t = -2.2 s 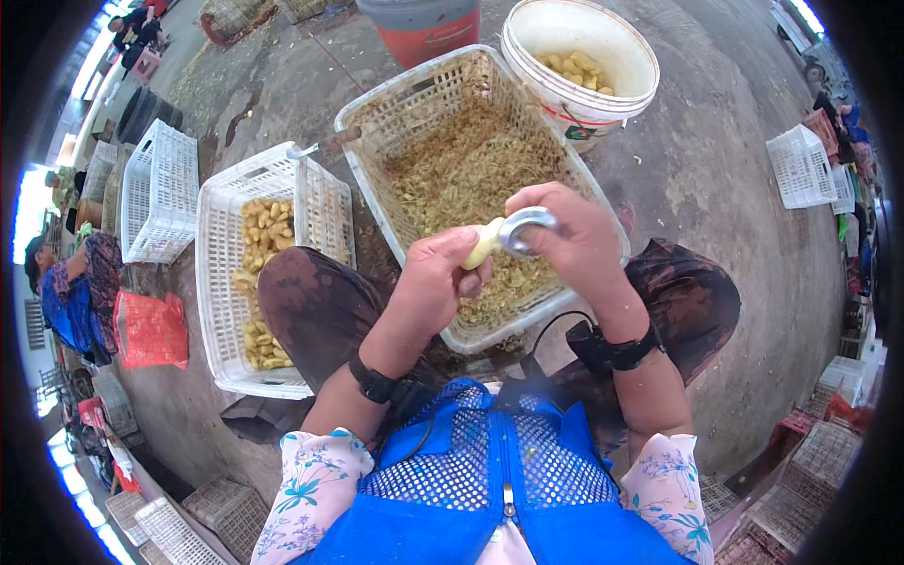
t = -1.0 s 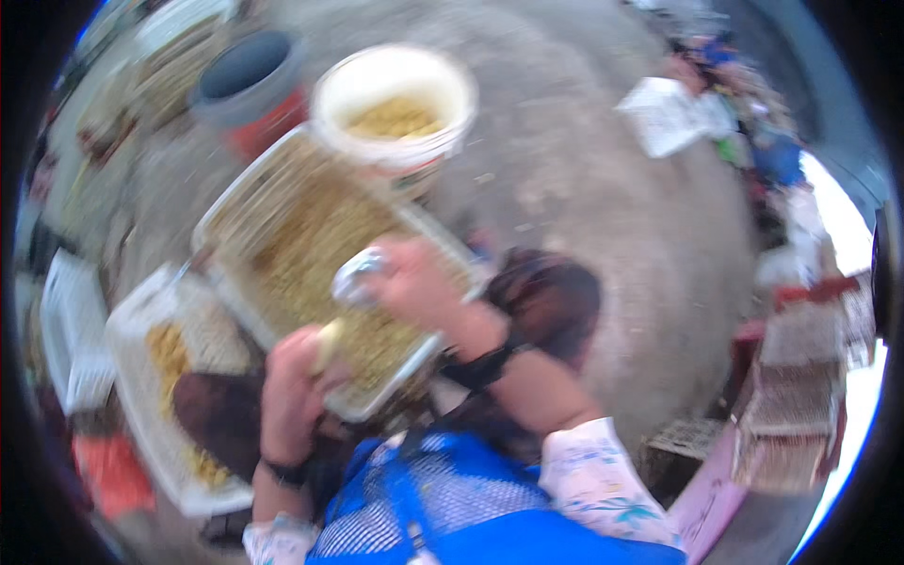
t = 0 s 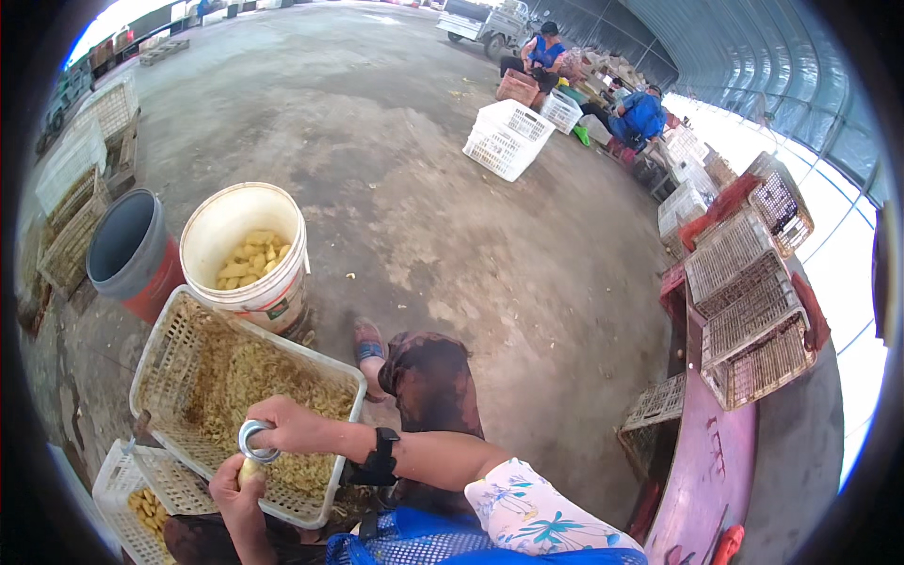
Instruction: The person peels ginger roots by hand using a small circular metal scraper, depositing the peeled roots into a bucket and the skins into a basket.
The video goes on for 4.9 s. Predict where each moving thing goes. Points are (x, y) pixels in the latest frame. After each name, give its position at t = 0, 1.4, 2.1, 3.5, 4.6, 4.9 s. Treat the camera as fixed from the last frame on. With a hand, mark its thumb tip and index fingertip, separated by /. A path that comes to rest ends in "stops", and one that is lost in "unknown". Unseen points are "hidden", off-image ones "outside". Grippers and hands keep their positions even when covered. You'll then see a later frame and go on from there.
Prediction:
round metal scraper: (257, 439) (276, 408) (271, 402) (269, 415) (296, 415) (300, 415)
slender ginger piece: (250, 472) (239, 464) (230, 461) (244, 461) hidden hidden
left hand: (256, 471)/(255, 461) (252, 469)/(240, 451) (235, 476)/(230, 450) (253, 468)/(249, 448) (149, 538)/(153, 539) (208, 540)/(210, 544)
right hand: (256, 439)/(259, 432) (267, 405)/(272, 403) (266, 401)/(262, 396) (259, 415)/(269, 417) (291, 410)/(293, 408) (294, 413)/(291, 412)

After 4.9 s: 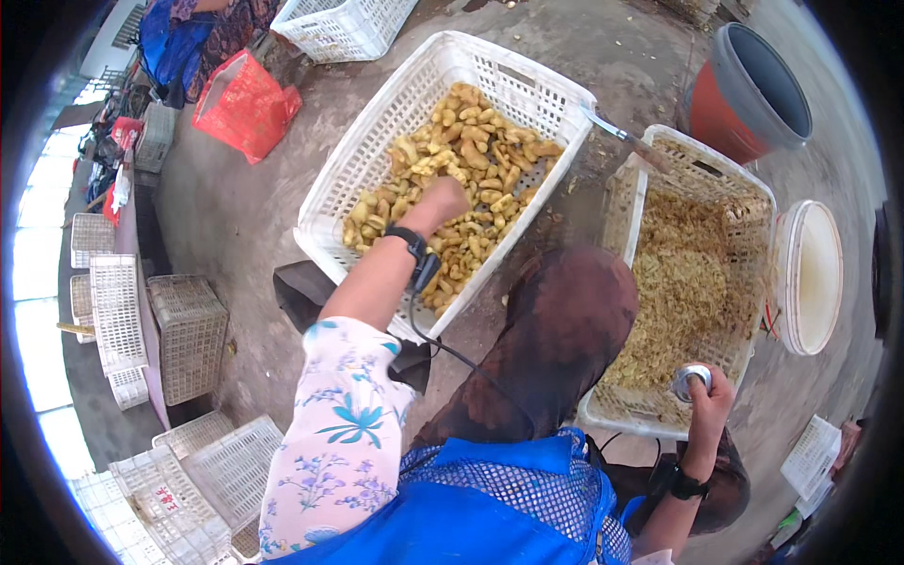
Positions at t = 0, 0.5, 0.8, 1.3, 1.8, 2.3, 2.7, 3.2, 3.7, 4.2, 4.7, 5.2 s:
round metal scraper: (689, 383) (681, 381) (677, 379) (676, 392) (700, 371) (758, 396) (735, 374) (736, 380) (733, 378) (705, 374) (698, 373) (707, 378)
knobby ginger piece: hidden hidden hidden (496, 200) (666, 291) (718, 372) (695, 370) (694, 360) (686, 358) (674, 357) stops
left hand: (462, 199)/(455, 199) (495, 207)/(499, 198) (489, 218)/(496, 207) (494, 205)/(497, 210) (673, 262)/(688, 245) (735, 358)/(738, 350) (711, 356)/(714, 348) (708, 343)/(710, 358) (702, 334)/(697, 355) (695, 329)/(694, 347) (696, 335)/(690, 355) (699, 327)/(691, 351)
right hand: (691, 376)/(690, 369) (681, 374)/(682, 370) (676, 371)/(677, 368) (675, 385)/(676, 380) (702, 364)/(717, 352) (761, 388)/(761, 377) (738, 369)/(738, 363) (733, 373)/(734, 374) (729, 374)/(734, 368) (704, 368)/(712, 364) (704, 366)/(710, 366) (714, 368)/(718, 367)

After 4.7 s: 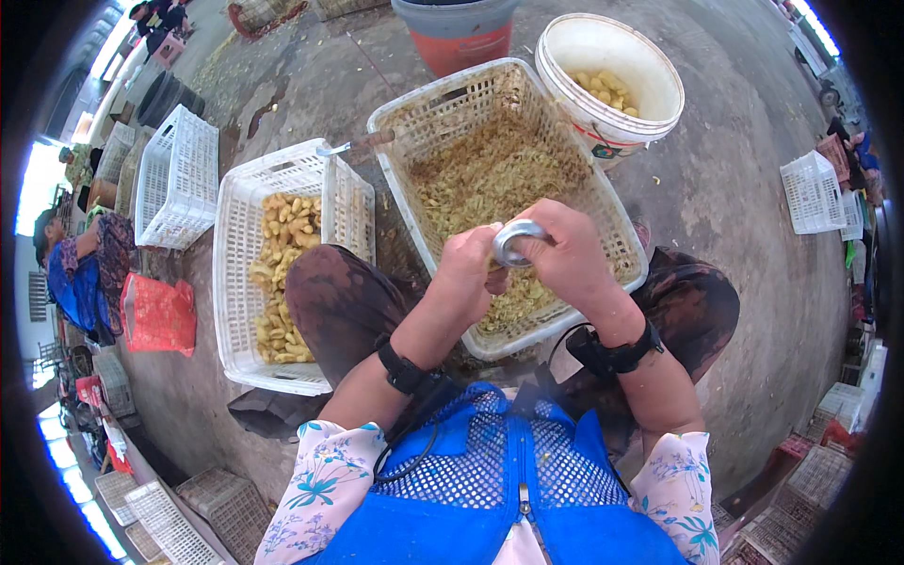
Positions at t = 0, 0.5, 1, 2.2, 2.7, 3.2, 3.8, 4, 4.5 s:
round metal scraper: (518, 243) (528, 238) (527, 237) (532, 245) (538, 242) (540, 239) (534, 250) (543, 242) (536, 255)
right hand: (517, 233)/(523, 227) (524, 225)/(529, 222) (521, 227)/(527, 222) (531, 237)/(536, 231) (530, 238)/(531, 227) (534, 234)/(537, 227) (533, 234)/(537, 229) (539, 233)/(545, 230) (536, 245)/(534, 230)

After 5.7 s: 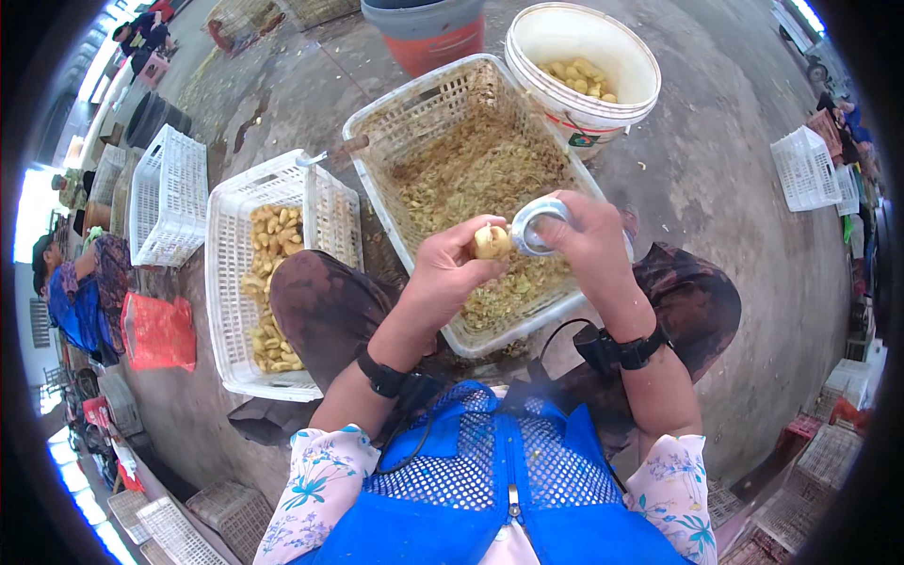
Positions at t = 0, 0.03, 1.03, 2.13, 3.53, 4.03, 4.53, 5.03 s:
round metal scraper: (540, 227) (536, 230) (530, 234) (558, 214) (527, 247) (526, 250) (521, 255) (519, 258)
knobby ginger piece: (492, 242) (491, 241) (482, 241) (478, 236) (485, 247) (481, 254) (483, 257) (488, 262)
left hand: (501, 262)/(508, 225) (500, 263)/(506, 224) (495, 259)/(499, 233) (485, 253)/(494, 221) (495, 262)/(500, 224) (488, 270)/(495, 237) (488, 269)/(498, 235) (471, 266)/(491, 239)
right hand: (539, 223)/(535, 218) (533, 225)/(530, 219) (522, 232)/(521, 227) (545, 218)/(541, 206) (519, 237)/(520, 226) (520, 240)/(525, 238) (512, 245)/(511, 239) (510, 248)/(515, 244)

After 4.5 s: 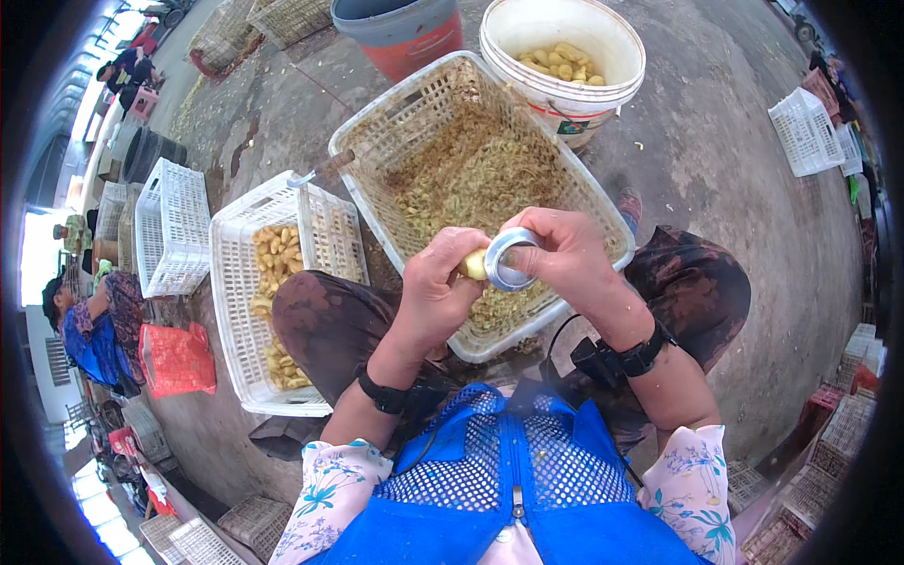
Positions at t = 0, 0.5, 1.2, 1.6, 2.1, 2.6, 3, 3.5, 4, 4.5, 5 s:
round metal scraper: (513, 258) (512, 261) (516, 258) (518, 268) (545, 247) (528, 276) (528, 282) (531, 275) (513, 300) (518, 272) (537, 246)
knobby ginger piece: (476, 264) (481, 268) (473, 258) (488, 272) (480, 272) (486, 294) (486, 303) (472, 288) (474, 306) (485, 284) (481, 267)
left hand: (482, 275)/(488, 240) (466, 273)/(482, 245) (485, 276)/(487, 239) (468, 275)/(489, 246) (481, 286)/(490, 255) (478, 276)/(501, 273) (488, 280)/(505, 283) (454, 262)/(492, 273) (466, 275)/(495, 289) (481, 259)/(497, 265) (472, 276)/(490, 250)
right hand: (502, 250)/(502, 243) (503, 252)/(507, 247) (510, 247)/(508, 240) (504, 258)/(506, 253) (534, 242)/(531, 230) (520, 276)/(520, 264) (520, 285)/(520, 275) (521, 273)/(521, 262) (511, 299)/(512, 286) (510, 266)/(510, 260) (532, 243)/(529, 235)

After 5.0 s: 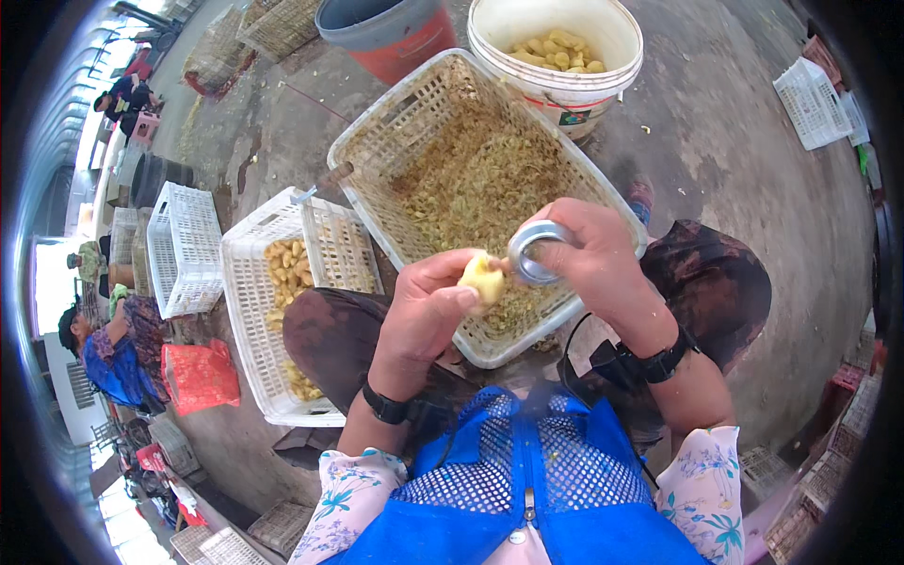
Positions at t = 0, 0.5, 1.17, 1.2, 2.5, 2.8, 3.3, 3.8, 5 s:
round metal scraper: (540, 251) (527, 277) (526, 273) (524, 272) (528, 271) (531, 275) (534, 262) (530, 272) (532, 265)
knobby ginger piece: (482, 278) (483, 273) (484, 266) (482, 265) (480, 259) (485, 267) (482, 263) (491, 275) (493, 293)
left hand: (473, 288)/(491, 259) (479, 281)/(485, 246) (470, 274)/(480, 245) (470, 275)/(481, 246) (490, 283)/(475, 219) (494, 287)/(487, 228) (470, 266)/(487, 223) (487, 277)/(511, 245) (499, 311)/(505, 269)
right hand: (534, 249)/(530, 241) (521, 276)/(512, 256) (516, 268)/(513, 254) (513, 267)/(510, 254) (519, 268)/(514, 253) (521, 270)/(520, 259) (530, 255)/(521, 243) (525, 263)/(520, 247) (526, 254)/(527, 249)

